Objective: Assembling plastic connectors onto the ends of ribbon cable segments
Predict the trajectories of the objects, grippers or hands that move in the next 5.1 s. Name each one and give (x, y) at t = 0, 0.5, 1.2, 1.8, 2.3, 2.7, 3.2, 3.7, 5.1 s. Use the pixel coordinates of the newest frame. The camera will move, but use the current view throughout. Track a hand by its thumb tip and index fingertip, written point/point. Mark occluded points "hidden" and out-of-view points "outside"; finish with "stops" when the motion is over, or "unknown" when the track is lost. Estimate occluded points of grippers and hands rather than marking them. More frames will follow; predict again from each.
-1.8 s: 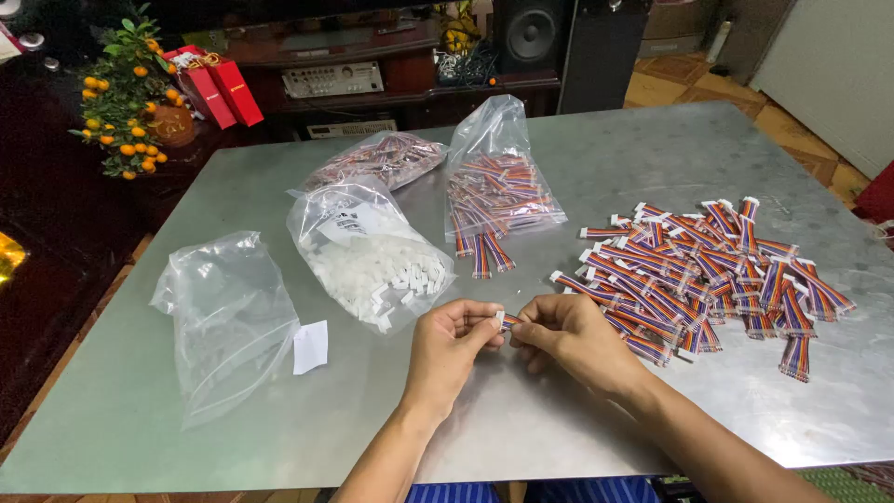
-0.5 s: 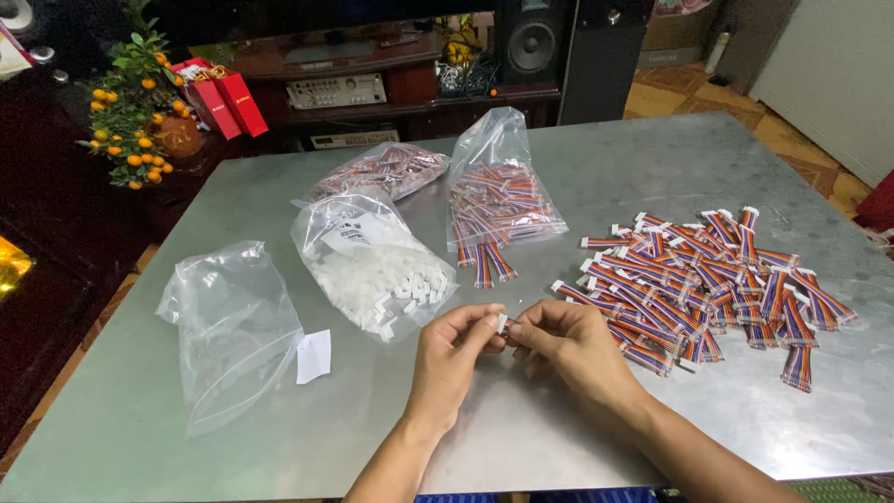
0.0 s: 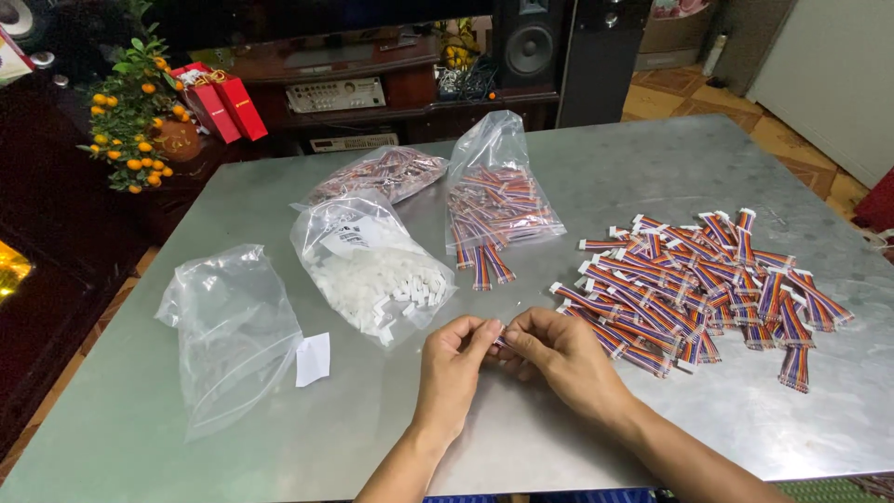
striped ribbon cable: (497, 264) (497, 264) (497, 264) (497, 264) (497, 258) (501, 271) (514, 297) (518, 302) (534, 366)
left hand: (497, 323)/(503, 343) (490, 316)/(494, 346) (488, 317)/(490, 345) (490, 320)/(489, 345) (480, 312)/(484, 321) (483, 313)/(486, 319) (519, 341)/(517, 348) (513, 343)/(521, 348) (511, 326)/(511, 337)
right hand: (507, 332)/(508, 350) (502, 332)/(506, 345) (495, 341)/(504, 360) (504, 338)/(521, 359) (501, 263)/(512, 261) (506, 282)/(509, 281) (510, 323)/(517, 331) (508, 328)/(511, 337) (501, 346)/(526, 361)

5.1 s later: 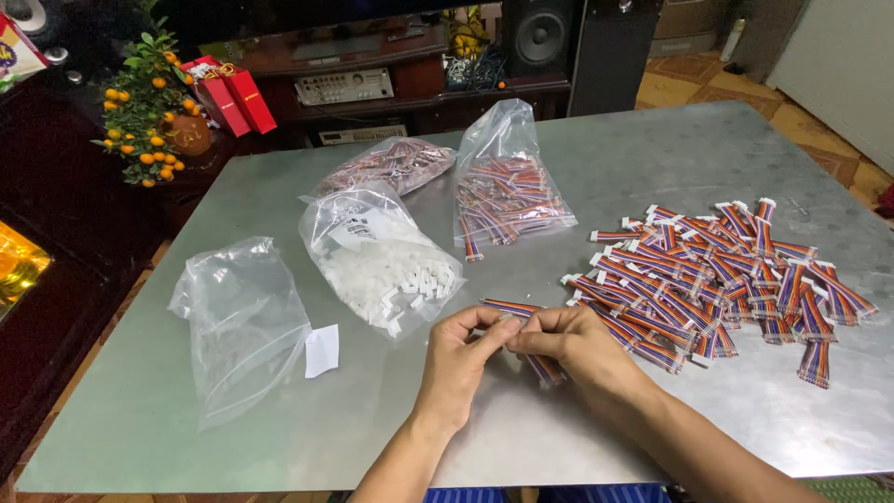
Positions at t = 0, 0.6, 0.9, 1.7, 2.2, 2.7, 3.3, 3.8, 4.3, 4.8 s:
striped ribbon cable: (539, 362) (518, 322) (516, 324) (518, 312) (512, 316) (515, 316) (524, 321) stops
white plastic connector: hidden hidden hidden (492, 307) (500, 308) (502, 312) (509, 317) stops
left hand: (517, 321)/(517, 332) (489, 306)/(488, 316) (422, 312)/(418, 305) (497, 315)/(490, 308) (490, 310)/(498, 300) (494, 310)/(505, 301) (504, 317)/(511, 306) (501, 328)/(508, 313) stops
right hand: (507, 341)/(532, 356) (514, 324)/(523, 341) (510, 326)/(520, 342) (525, 313)/(521, 325) (523, 321)/(519, 331) (524, 322)/(520, 331) (530, 327)/(527, 338) (527, 327)/(529, 337) (527, 324)/(529, 332) (520, 321)/(526, 337)

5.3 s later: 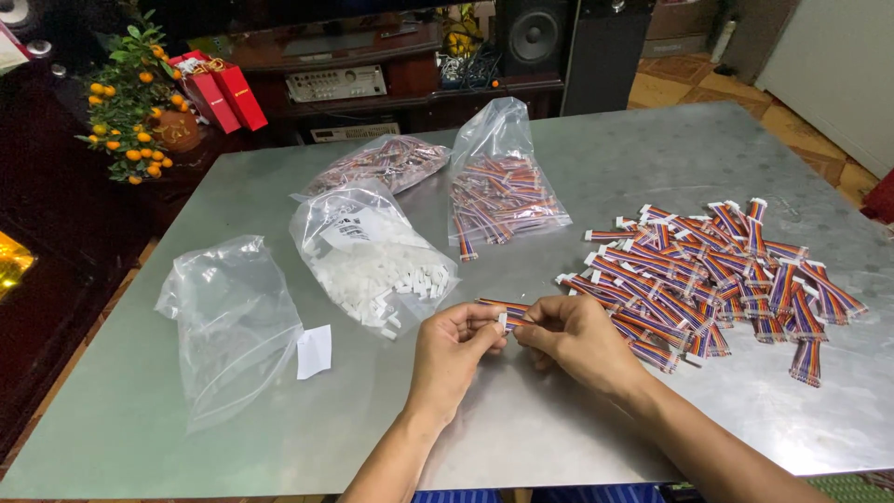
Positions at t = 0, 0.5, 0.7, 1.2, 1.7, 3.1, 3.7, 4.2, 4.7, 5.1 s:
striped ribbon cable: (506, 305) (506, 305) (506, 305) (506, 305) (506, 305) (505, 312) (522, 294) (532, 318) (516, 354) (526, 361)
left hand: (502, 323)/(504, 313) (493, 312)/(504, 324) (498, 315)/(503, 334) (489, 307)/(493, 334) (494, 311)/(496, 335) (468, 300)/(466, 295) (514, 332)/(520, 341) (522, 337)/(527, 342) (508, 320)/(509, 329) (514, 327)/(515, 332)
right hand: (516, 331)/(528, 343) (507, 323)/(511, 338) (509, 324)/(509, 338) (501, 326)/(509, 339) (502, 325)/(521, 345) (501, 314)/(513, 317) (509, 323)/(516, 333) (519, 309)/(533, 331) (495, 336)/(507, 358) (497, 343)/(524, 358)

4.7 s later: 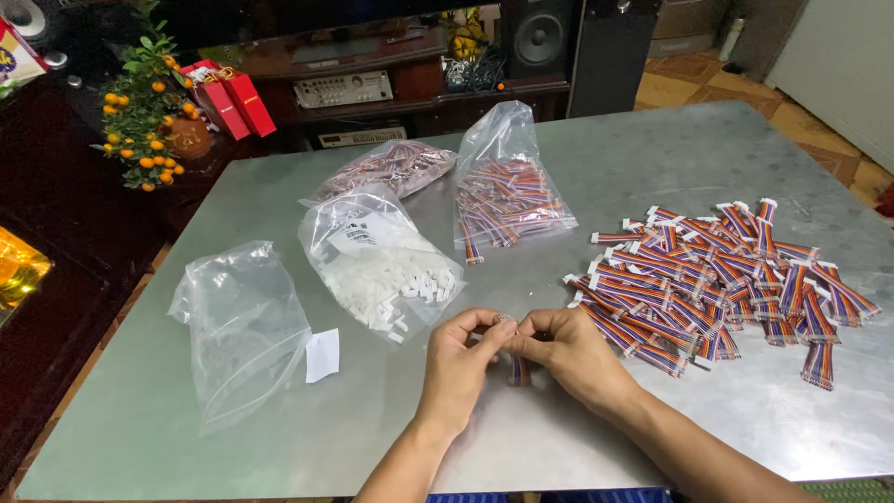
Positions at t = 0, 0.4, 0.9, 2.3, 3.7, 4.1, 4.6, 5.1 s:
striped ribbon cable: (520, 359) (526, 368) (503, 328) (547, 315) (517, 319) (519, 321) (522, 326) (531, 331)
white plastic connector: hidden hidden hidden (502, 314) (499, 311) (505, 316) (510, 322) (517, 327)
left hand: (513, 324)/(514, 332) (519, 331)/(520, 336) (500, 315)/(496, 328) (482, 329)/(489, 296) (493, 312)/(505, 295) (497, 315)/(508, 304) (502, 317)/(513, 307) (508, 329)/(519, 314)
right hand: (500, 339)/(513, 361) (503, 346)/(529, 361) (502, 326)/(498, 346) (532, 305)/(532, 315) (525, 322)/(526, 335) (526, 325)/(519, 338) (524, 328)/(526, 340) (533, 334)/(532, 349)

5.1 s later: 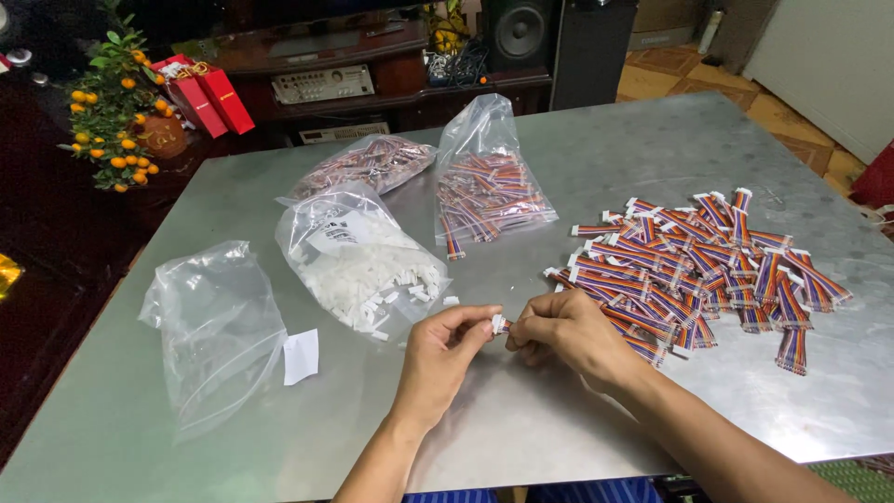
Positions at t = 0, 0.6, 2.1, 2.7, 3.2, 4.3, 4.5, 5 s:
striped ribbon cable: (511, 327) (503, 328) (509, 330) (496, 332) (495, 326) (565, 279) (594, 252) hidden
white plastic connector: (497, 323) (490, 326) (494, 329) (488, 329) (485, 320) (549, 272) (574, 255) hidden
left hand: (489, 325)/(500, 310) (487, 328)/(496, 315) (490, 330)/(499, 316) (485, 317)/(490, 341) (479, 310)/(480, 340) (445, 300)/(460, 312) (452, 299)/(468, 308) (479, 311)/(479, 324)
right hand: (514, 330)/(514, 345) (507, 329)/(503, 336) (502, 336)/(509, 346) (497, 324)/(499, 340) (489, 328)/(494, 344) (557, 285)/(563, 298) (578, 264)/(588, 244) (528, 293)/(523, 270)

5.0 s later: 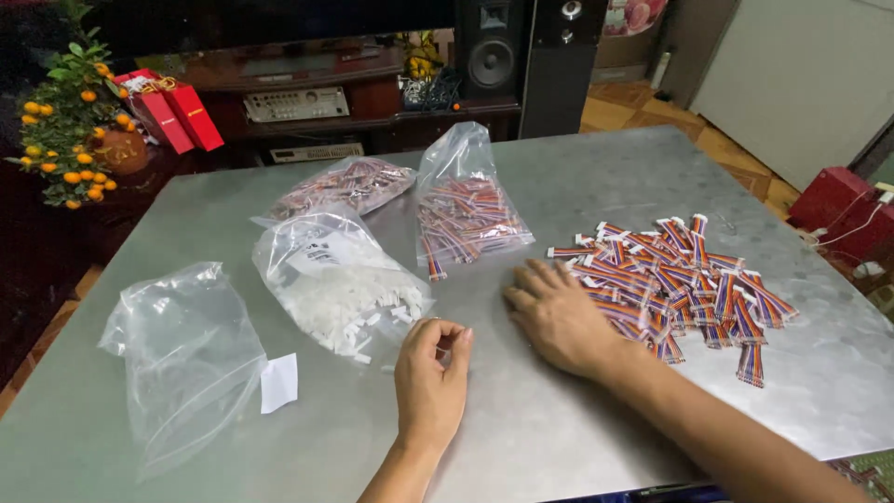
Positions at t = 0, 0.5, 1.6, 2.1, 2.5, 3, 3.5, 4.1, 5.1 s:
clear zip bag of ribbon cables: (467, 197) (466, 195) (479, 233) (473, 234) (466, 199) (457, 170) (454, 187) stops
pile of ribbon cables with connectors: (670, 291) (689, 288) stops
left hand: (464, 333)/(464, 346) (491, 350)/(483, 359) (486, 351)/(476, 344) (483, 349)/(472, 330) (482, 349)/(469, 330) (488, 349)/(469, 330) (481, 349)/(475, 331) (428, 352)/(426, 342) (490, 380)/(493, 378)
right hand: (509, 314)/(504, 291) (501, 244)/(507, 213) (506, 178)/(529, 166) (479, 170)/(485, 184) (480, 114)/(473, 127) (474, 94)/(462, 99) (477, 187)/(483, 181) (515, 321)/(517, 306) (498, 373)/(503, 390)

